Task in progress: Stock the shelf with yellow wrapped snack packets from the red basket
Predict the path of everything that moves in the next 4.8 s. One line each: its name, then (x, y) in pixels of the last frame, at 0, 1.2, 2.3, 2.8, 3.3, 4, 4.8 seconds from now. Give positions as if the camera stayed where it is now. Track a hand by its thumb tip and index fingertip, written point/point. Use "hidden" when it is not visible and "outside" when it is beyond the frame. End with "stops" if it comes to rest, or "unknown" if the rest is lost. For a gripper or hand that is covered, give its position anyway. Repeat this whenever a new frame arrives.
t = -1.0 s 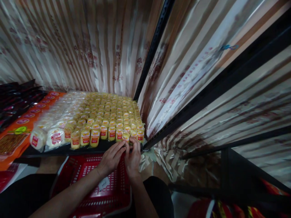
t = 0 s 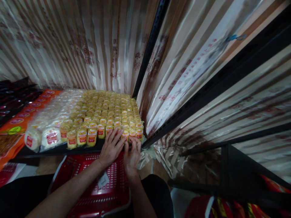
left hand: (122, 144)/(126, 137) (124, 143)/(127, 135) (123, 146)/(128, 139) (116, 150)/(121, 143) (87, 163)/(95, 156) (63, 184)/(73, 179) (4, 151)/(11, 140)
right hand: (129, 143)/(129, 137) (128, 144)/(128, 136) (129, 145)/(131, 136) (126, 146)/(125, 139) (109, 155)/(105, 148) (73, 182)/(77, 171) (38, 155)/(35, 145)

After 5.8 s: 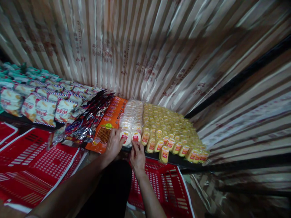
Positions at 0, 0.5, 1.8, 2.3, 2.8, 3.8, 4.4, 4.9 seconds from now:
yellow wrapped snack packet: (164, 155) hidden hidden hidden hidden (207, 160) (206, 161) (198, 175)
round white rice cracker packet: (125, 138) (123, 136) (121, 132) (123, 136) (122, 139) stops
left hand: (124, 137)/(122, 128) (122, 135)/(120, 128) (131, 142)/(130, 137) (136, 149)/(141, 141) (172, 179)/(177, 178) (210, 164)/(207, 155) (211, 162)/(208, 155) (200, 178)/(198, 167)

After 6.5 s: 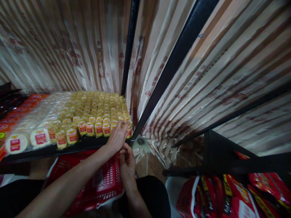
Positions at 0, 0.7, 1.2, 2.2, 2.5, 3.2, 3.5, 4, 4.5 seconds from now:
yellow wrapped snack packet: (72, 136) (72, 136) (72, 136) (72, 136) (72, 136) (72, 132) (74, 133) (82, 132) (81, 131)
left hand: (127, 131)/(130, 123) (128, 131)/(130, 122) (110, 148)/(117, 142) (49, 151)/(54, 144) (43, 151)/(49, 144) (54, 150)/(60, 142) (53, 150)/(60, 141) (57, 148)/(63, 138) (58, 148)/(64, 139)
right hand: (122, 151)/(122, 144) (121, 151)/(121, 144) (117, 151)/(118, 144) (76, 166)/(81, 158) (68, 144)/(79, 135) (64, 138)/(77, 127) (66, 138)/(78, 128) (73, 136)/(86, 128) (73, 135)/(85, 130)

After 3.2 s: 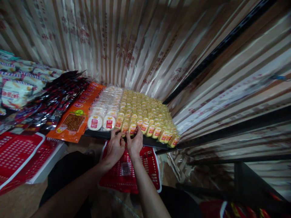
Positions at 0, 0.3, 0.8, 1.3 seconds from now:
yellow wrapped snack packet: (133, 128) (134, 130) (139, 130) (138, 129)
right hand: (129, 132)/(138, 126) (131, 132)/(138, 127) (136, 132)/(143, 128) (135, 131)/(142, 130)

